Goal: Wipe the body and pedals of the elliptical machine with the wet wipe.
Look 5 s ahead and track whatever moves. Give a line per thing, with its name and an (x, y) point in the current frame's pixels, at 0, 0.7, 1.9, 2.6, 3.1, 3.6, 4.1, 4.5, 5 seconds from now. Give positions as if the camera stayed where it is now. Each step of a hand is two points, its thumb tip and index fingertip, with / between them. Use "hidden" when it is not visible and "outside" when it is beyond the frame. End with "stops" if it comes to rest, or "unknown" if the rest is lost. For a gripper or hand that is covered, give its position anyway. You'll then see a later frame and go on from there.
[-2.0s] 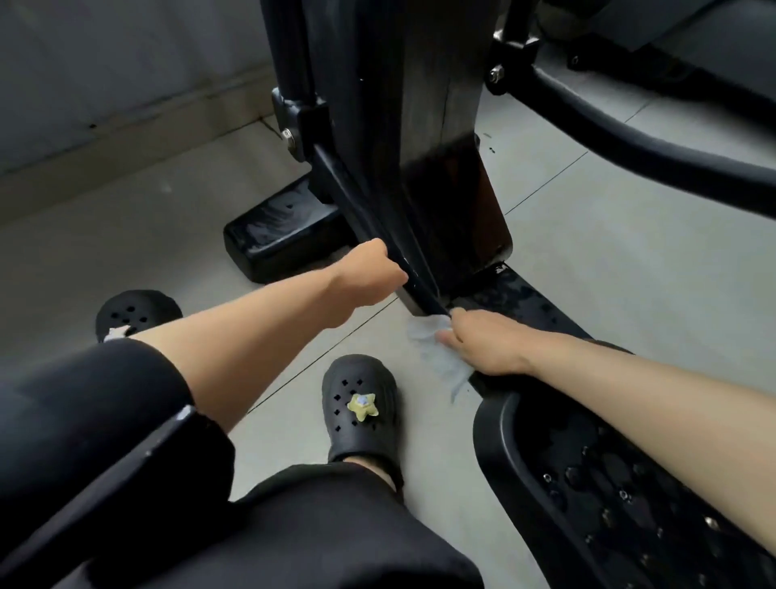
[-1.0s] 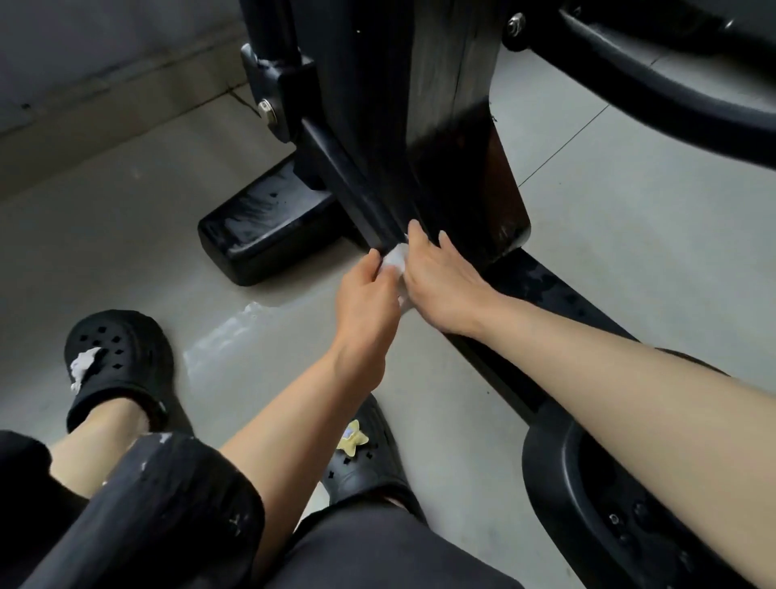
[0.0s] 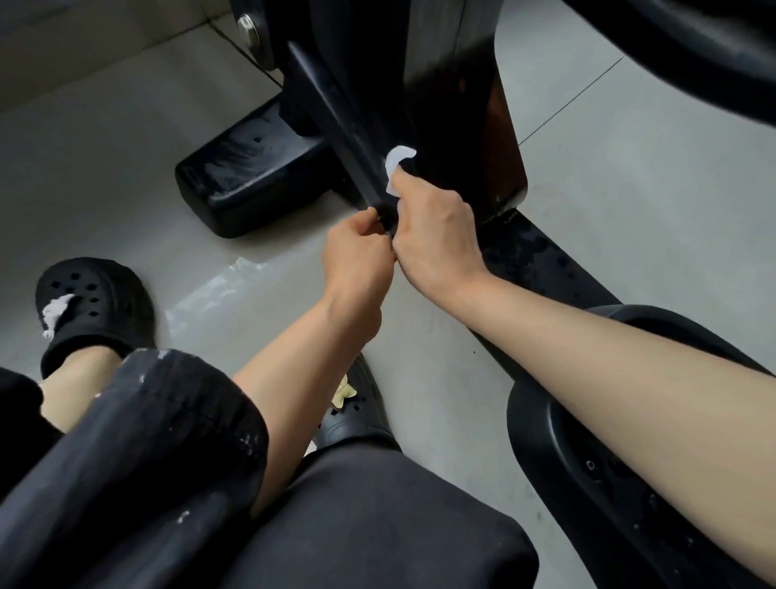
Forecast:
white wet wipe: (399, 165) (476, 278) (412, 222) (359, 183) (521, 348) (503, 333) (410, 220) (374, 162) outside
left hand: (388, 249)/(412, 221) (388, 265)/(404, 216) (386, 257)/(373, 225) (367, 251)/(381, 251) (410, 258)/(411, 246) (408, 262)/(419, 254) (361, 160)/(345, 144) (327, 116)/(329, 140) outside
right hand: (404, 200)/(386, 171) (500, 300)/(477, 293) (441, 295)/(421, 246) (404, 241)/(391, 210) (537, 349)/(527, 345) (497, 343)/(514, 324) (399, 231)/(404, 222) (373, 154)/(367, 154) outside

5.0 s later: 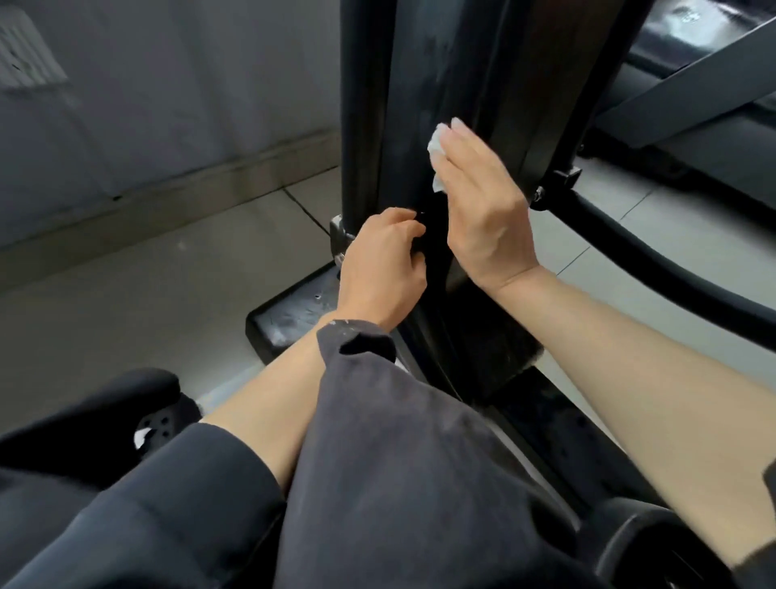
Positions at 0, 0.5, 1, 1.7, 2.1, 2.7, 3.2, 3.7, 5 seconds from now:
white wet wipe: (436, 151) (506, 118) outside outside outside outside outside outside outside
left hand: (413, 246)/(423, 223) (414, 166)/(429, 59) (502, 0)/outside outside outside outside outside outside outside
right hand: (455, 175)/(438, 151) (478, 138)/(460, 113) outside outside outside outside outside outside outside

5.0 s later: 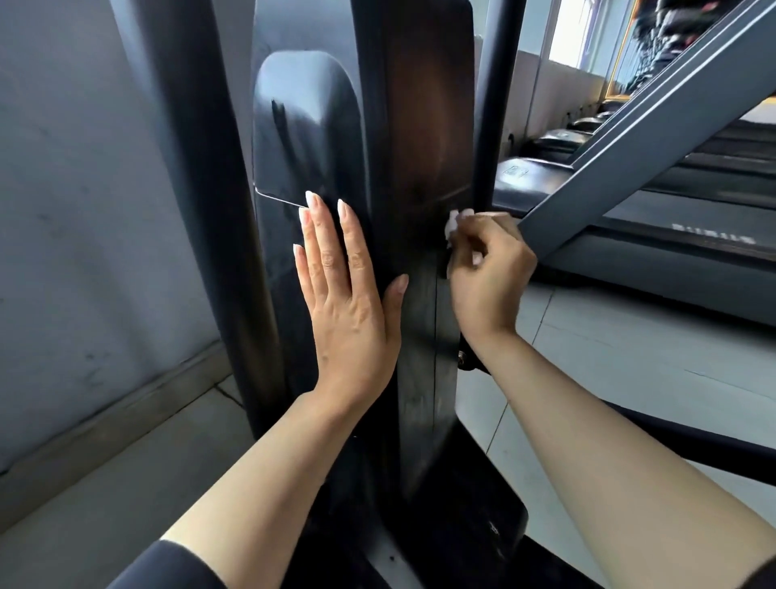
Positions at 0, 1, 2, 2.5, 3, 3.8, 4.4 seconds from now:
white wet wipe: (458, 226) (452, 188) (468, 254) (455, 259) (430, 224) (455, 258) (450, 200)
left hand: (391, 259)/(333, 205) (389, 266)/(337, 206) (396, 272)/(340, 218) (394, 278)/(341, 223) (391, 275)/(341, 223) (395, 282)/(341, 228) (394, 303)/(353, 247)
right hand: (459, 222)/(450, 233) (454, 189)/(457, 175) (452, 268)/(456, 245) (466, 233)/(479, 225) (450, 217)/(445, 196) (455, 267)/(460, 237) (457, 206)/(459, 184)

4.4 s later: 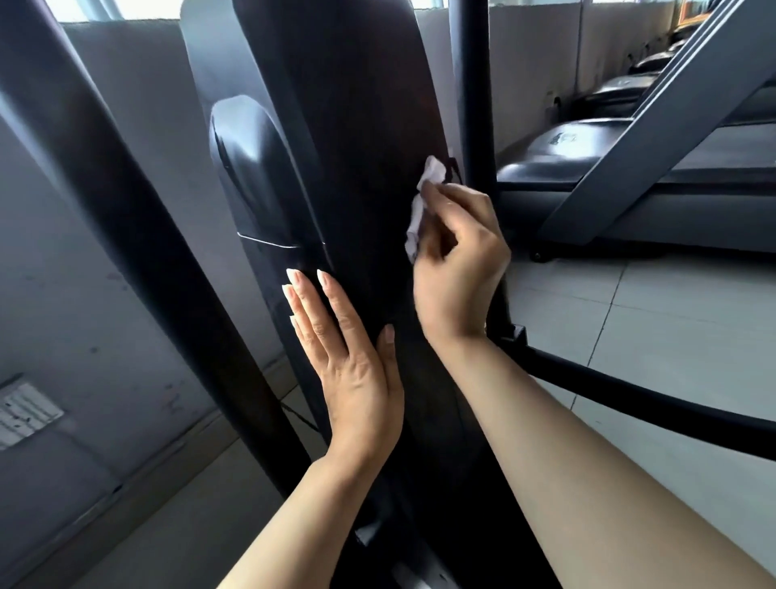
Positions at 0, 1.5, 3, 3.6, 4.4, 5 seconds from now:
white wet wipe: (423, 204) (361, 242) (428, 366) (457, 346) (483, 369) (484, 444)
left hand: (380, 321)/(322, 272) (334, 410)/(322, 309) (411, 432)/(341, 374) (427, 455)/(417, 382) (423, 380)/(423, 328) (424, 378)/(424, 326)
right hand: (430, 210)/(430, 185) (379, 239)/(377, 249) (441, 381)/(431, 375) (466, 346)/(460, 337) (482, 369)/(479, 362) (490, 449)/(475, 449)

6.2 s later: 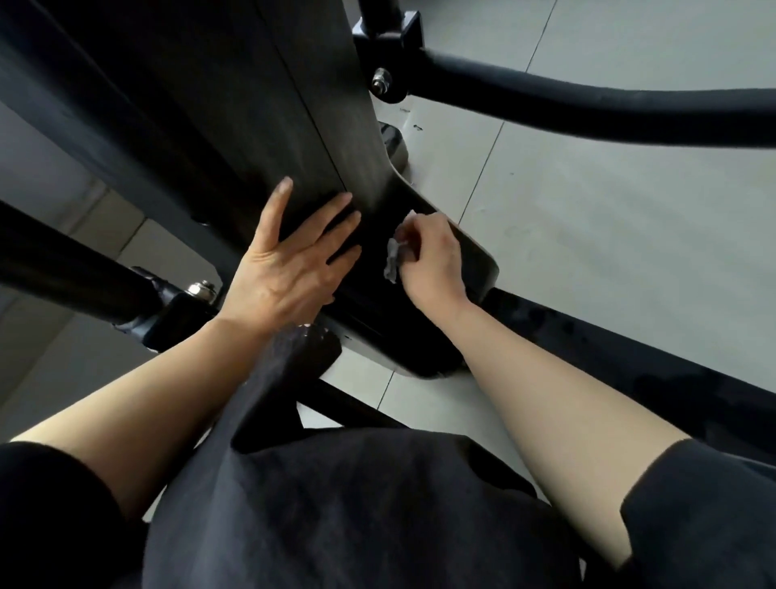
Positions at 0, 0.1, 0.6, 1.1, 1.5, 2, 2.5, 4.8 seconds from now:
white wet wipe: (396, 249) (420, 262) (387, 292) (281, 145) (346, 274) (401, 350) (440, 328) (531, 346)
left hand: (315, 288)/(333, 247) (317, 290)/(334, 246) (314, 277)/(309, 259) (242, 282)/(253, 248) (279, 355)/(277, 330) (284, 363)/(294, 339) (383, 375)/(388, 372) (437, 365)/(449, 332)
right hand: (416, 248)/(405, 242) (433, 269)/(421, 265) (394, 288)/(403, 282) (292, 133)/(284, 130) (352, 272)/(346, 265) (407, 333)/(402, 339) (453, 319)/(444, 319) (543, 326)/(540, 324)

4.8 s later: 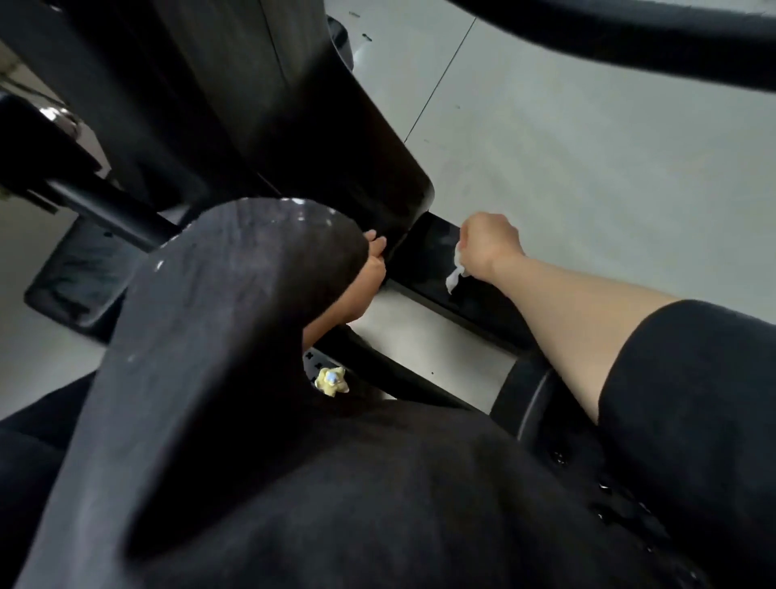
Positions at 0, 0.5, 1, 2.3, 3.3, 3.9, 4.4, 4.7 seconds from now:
white wet wipe: (456, 270) (445, 238) (452, 302) (491, 303) (607, 324) (688, 377) (658, 397) (630, 385)
left hand: (362, 274)/(378, 246) (375, 279)/(401, 246) (398, 282)/(432, 254) (421, 272)/(455, 247) (472, 314)/(522, 284) (492, 332)/(543, 279) (500, 333)/(564, 307) (534, 331)/(593, 344)
right hand: (469, 250)/(466, 249) (461, 226)/(450, 230) (466, 301)/(458, 302) (503, 296)/(501, 298) (613, 308)/(615, 310) (705, 374)/(700, 370) (665, 398)/(670, 392) (637, 386)/(638, 385)

